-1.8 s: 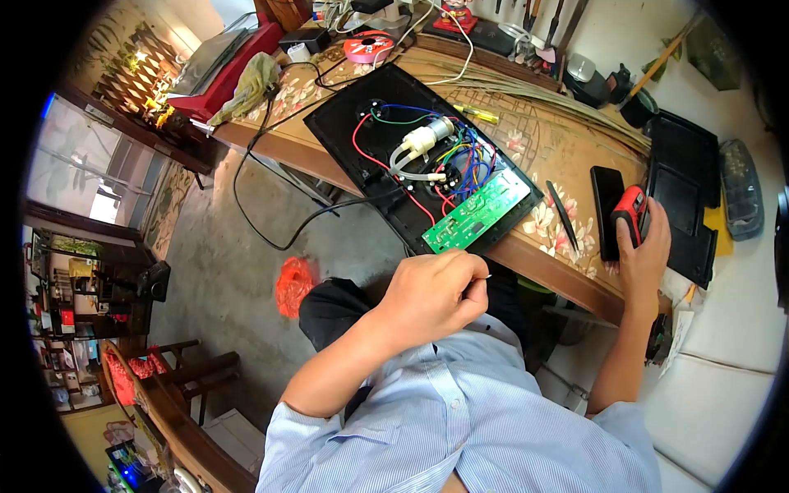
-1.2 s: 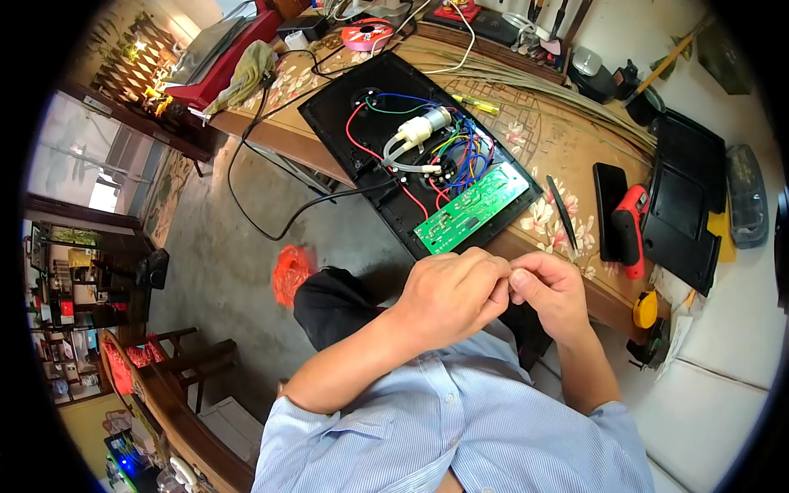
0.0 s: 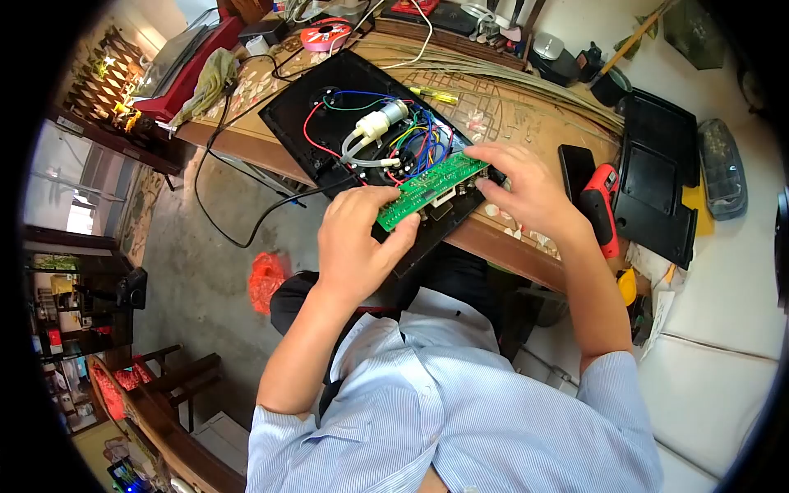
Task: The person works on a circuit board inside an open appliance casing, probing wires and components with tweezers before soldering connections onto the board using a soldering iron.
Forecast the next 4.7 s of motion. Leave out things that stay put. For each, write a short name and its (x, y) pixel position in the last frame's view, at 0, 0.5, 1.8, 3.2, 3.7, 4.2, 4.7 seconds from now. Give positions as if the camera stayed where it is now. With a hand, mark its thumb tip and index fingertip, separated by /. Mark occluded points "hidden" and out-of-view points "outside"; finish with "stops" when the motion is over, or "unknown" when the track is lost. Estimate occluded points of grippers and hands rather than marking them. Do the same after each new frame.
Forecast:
green and yellow circuit board: (432, 191) (402, 131) (380, 133) (399, 140) (389, 139) (389, 135) (393, 133)
black tweezers: (529, 200) (529, 200) hidden (521, 188) (559, 163) (498, 182) (439, 195)
left hand: (411, 219)/(394, 199) (357, 138)/(367, 157) (383, 190)/(381, 166) (393, 198)/(385, 173) (389, 194)/(386, 172) (385, 188)/(386, 166) (390, 191)/(389, 164)
right hand: (487, 180)/(473, 150) (462, 120)/(453, 101) (421, 118)/(416, 100) (538, 221)/(549, 221) (545, 194)/(545, 170) (468, 191)/(470, 170) (405, 194)/(411, 178)

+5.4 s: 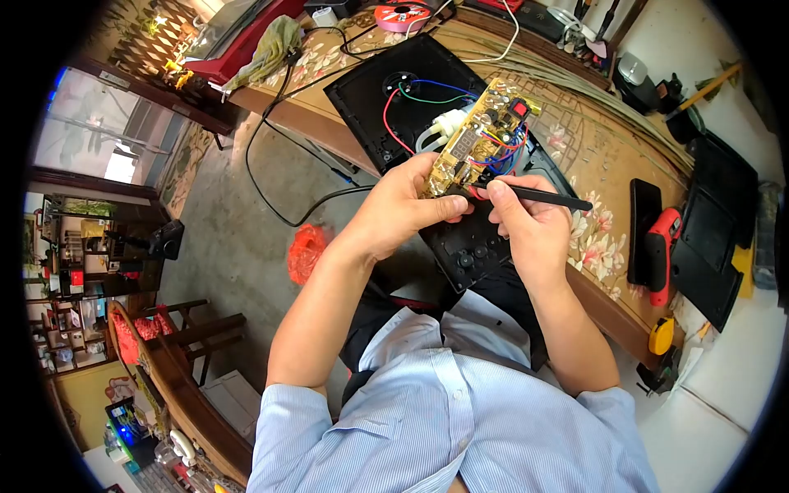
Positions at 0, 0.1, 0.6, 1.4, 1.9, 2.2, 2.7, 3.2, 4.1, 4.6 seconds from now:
black tweezers: (536, 195) (537, 193) (532, 183) (533, 180) (530, 203) (510, 222) (502, 239) (503, 239) (512, 227) (515, 226)
right hand: (495, 183)/(497, 182) (496, 181)/(497, 183) (503, 172)/(499, 178) (503, 171)/(498, 176) (487, 194)/(492, 184) (476, 210)/(487, 195) (476, 214)/(483, 198) (477, 214)/(485, 200) (482, 207)/(490, 197) (483, 207)/(491, 197)

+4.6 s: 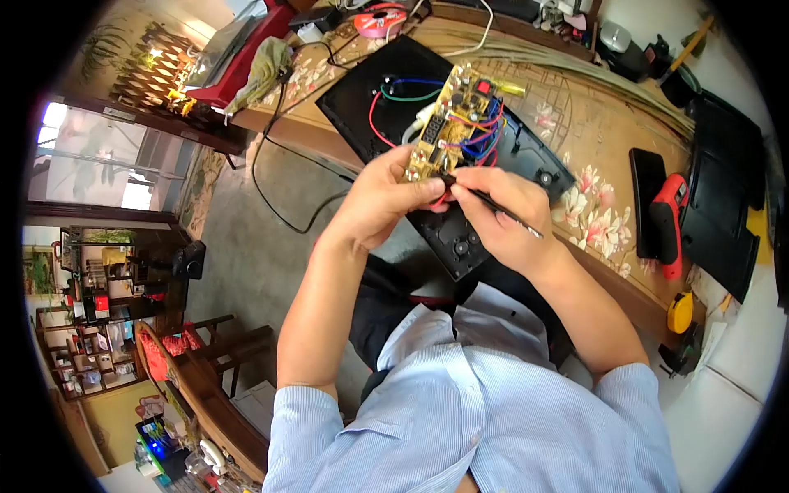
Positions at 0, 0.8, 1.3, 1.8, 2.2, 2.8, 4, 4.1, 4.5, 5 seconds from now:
green and yellow circuit board: (450, 127) (444, 122) (445, 125) (444, 126) (443, 124) (449, 129) (450, 126) (451, 127) (474, 144) (507, 178)
black tweezers: (497, 207) (490, 217) (505, 194) (514, 184) (510, 182) (502, 191) (502, 201) (504, 199) (532, 205) (572, 235)
left hand: (446, 187)/(449, 158) (439, 178)/(442, 154) (446, 184)/(447, 158) (444, 183)/(445, 161) (443, 183)/(444, 162) (446, 187)/(449, 164) (445, 187)/(447, 165) (445, 188)/(447, 166) (452, 196)/(448, 168) (448, 216)/(461, 179)
right hand: (462, 192)/(467, 181) (460, 195)/(462, 182) (468, 183)/(474, 169) (470, 179)/(476, 168) (468, 179)/(471, 166) (468, 181)/(472, 165) (468, 182)/(476, 170) (469, 183)/(477, 168) (491, 197)/(499, 176) (535, 225)/(548, 210)

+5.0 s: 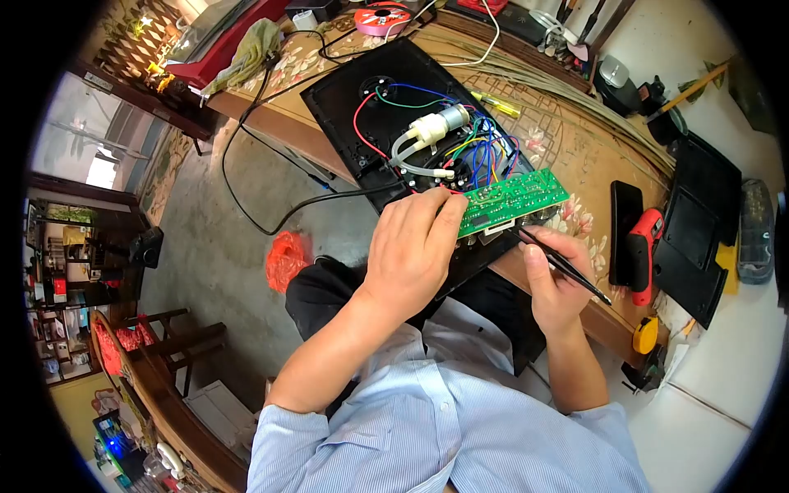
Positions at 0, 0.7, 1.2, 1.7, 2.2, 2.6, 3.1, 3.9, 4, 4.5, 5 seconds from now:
green and yellow circuit board: (505, 203) (501, 213) (500, 214) (498, 215) (478, 167) (448, 137) stops
black tweezers: (561, 264) (571, 273) (534, 254) (533, 255) (575, 257) (524, 228) (513, 210) (501, 210) (502, 210) (501, 211) (513, 216)
left hand: (438, 235)/(461, 200) (453, 231)/(459, 208) (454, 236)/(458, 222) (453, 238)/(455, 224) (441, 203)/(432, 179) (417, 169)/(414, 165) (421, 183)/(422, 168) stops
right hand: (526, 252)/(540, 238) (534, 264)/(547, 248) (493, 237)/(506, 221) (492, 237)/(506, 223) (531, 244)/(556, 224) (482, 211)/(494, 193) (471, 202)/(478, 186) (465, 205)/(468, 187) (465, 204)/(466, 186) (466, 205)/(473, 187) (471, 206)/(479, 189)

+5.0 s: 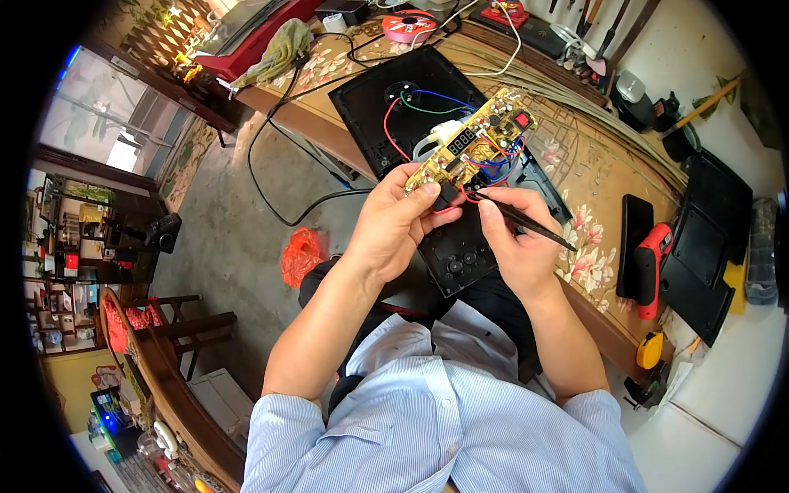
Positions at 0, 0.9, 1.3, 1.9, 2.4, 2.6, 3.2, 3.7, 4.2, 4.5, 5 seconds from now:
black tweezers: (523, 219) (523, 219) (524, 212) (523, 215) (519, 215) (520, 214) (505, 233) (492, 248) (567, 236) (483, 176) (482, 175)
right hand: (484, 207)/(492, 192) (484, 212)/(490, 195) (483, 203)/(492, 186) (482, 203)/(490, 189) (480, 205)/(488, 191) (482, 205)/(487, 191) (478, 209)/(482, 194) (480, 225)/(471, 203) (513, 211)/(519, 200) (475, 188)/(494, 183) (474, 187)/(494, 183)

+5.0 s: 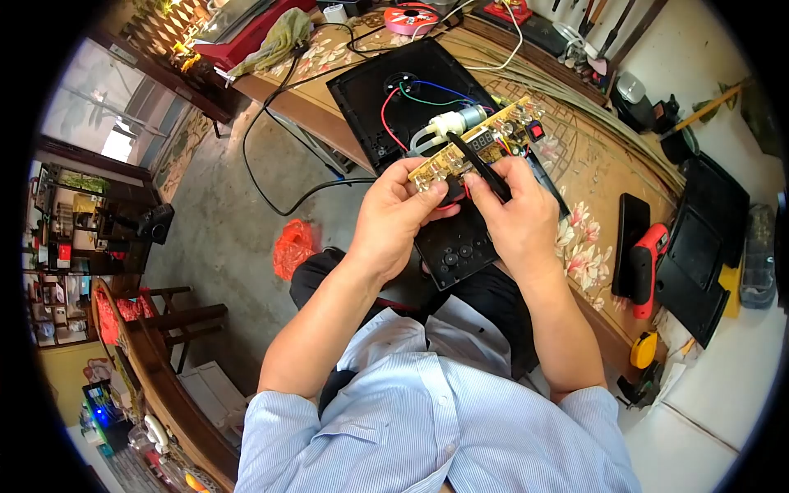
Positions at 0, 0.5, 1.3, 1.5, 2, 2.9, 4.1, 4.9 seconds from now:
black tweezers: (481, 166) (482, 169) (485, 171) (517, 165) (514, 165) (530, 215) (520, 207) (516, 212)
left hand: (442, 182)/(439, 164) (448, 188)/(442, 166) (439, 178)/(439, 164) (431, 172)/(434, 162) (427, 164)/(431, 156) (438, 181)/(433, 158) (430, 164)/(432, 156) (427, 158)/(437, 156)
right hand: (473, 179)/(494, 176) (477, 180)/(497, 175) (479, 179)/(500, 179) (497, 172)/(509, 181) (499, 174)/(506, 184) (501, 204)/(511, 190) (493, 196)/(503, 182) (485, 197)/(498, 180)

